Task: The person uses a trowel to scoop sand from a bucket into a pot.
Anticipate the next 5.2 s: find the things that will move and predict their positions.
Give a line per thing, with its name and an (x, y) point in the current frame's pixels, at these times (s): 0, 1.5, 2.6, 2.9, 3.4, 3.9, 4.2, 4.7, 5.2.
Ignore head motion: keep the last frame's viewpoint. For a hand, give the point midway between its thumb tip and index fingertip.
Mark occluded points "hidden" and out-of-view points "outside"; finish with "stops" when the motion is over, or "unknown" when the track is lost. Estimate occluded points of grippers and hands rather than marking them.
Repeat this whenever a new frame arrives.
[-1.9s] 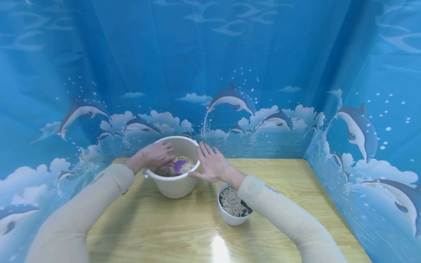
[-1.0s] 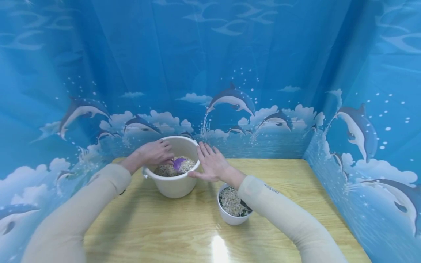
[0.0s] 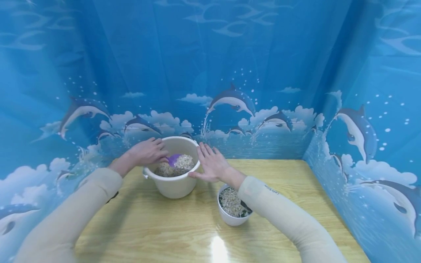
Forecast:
purple plastic trowel: (175, 159) (171, 157) (171, 157) (172, 157) (172, 157) (176, 159) (178, 159) (182, 161) (191, 168)
left hand: (164, 160) (158, 158) (159, 158) (160, 158) (161, 159) (164, 160) (165, 161) (170, 162) (180, 168)

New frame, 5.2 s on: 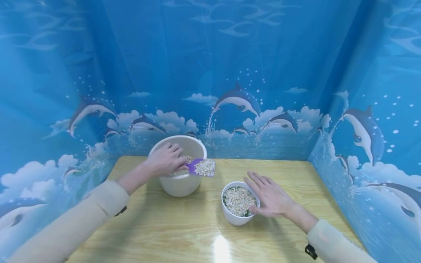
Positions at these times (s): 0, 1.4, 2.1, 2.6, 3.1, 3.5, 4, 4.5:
purple plastic trowel: (195, 167) (210, 179) (217, 187) (219, 189) (221, 188) stops
left hand: (184, 166) (198, 178) (206, 186) (208, 186) (211, 185) (212, 185) stops

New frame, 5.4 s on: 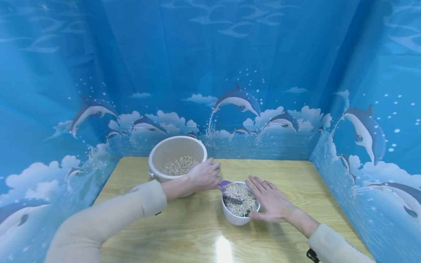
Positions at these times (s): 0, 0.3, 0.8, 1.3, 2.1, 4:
purple plastic trowel: (226, 187) (227, 187) (229, 188) (232, 189) (234, 191) (227, 190)
left hand: (218, 185) (219, 185) (221, 186) (225, 186) (225, 190) (218, 182)

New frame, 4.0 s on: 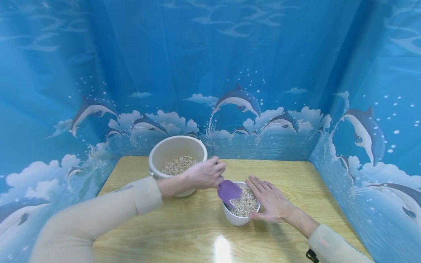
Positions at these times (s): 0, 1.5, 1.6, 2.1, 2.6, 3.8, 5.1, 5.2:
purple plastic trowel: (228, 190) (220, 184) (219, 184) (214, 182) (207, 177) (182, 160) (175, 157) (175, 157)
left hand: (218, 182) (209, 177) (208, 177) (200, 176) (193, 171) (166, 154) (163, 151) (164, 151)

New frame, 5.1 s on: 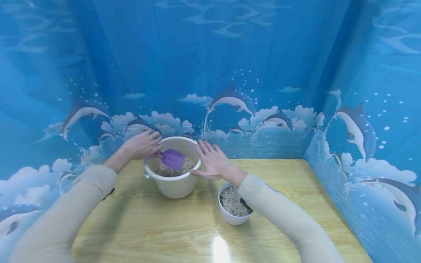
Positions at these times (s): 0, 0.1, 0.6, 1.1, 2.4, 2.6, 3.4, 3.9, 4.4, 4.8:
purple plastic trowel: (170, 158) (171, 158) (171, 158) (171, 157) (173, 158) (174, 160) (175, 161) (179, 164) stops
left hand: (159, 152) (159, 152) (160, 152) (160, 150) (165, 151) (166, 152) (168, 154) (172, 156) (174, 158) (173, 160)

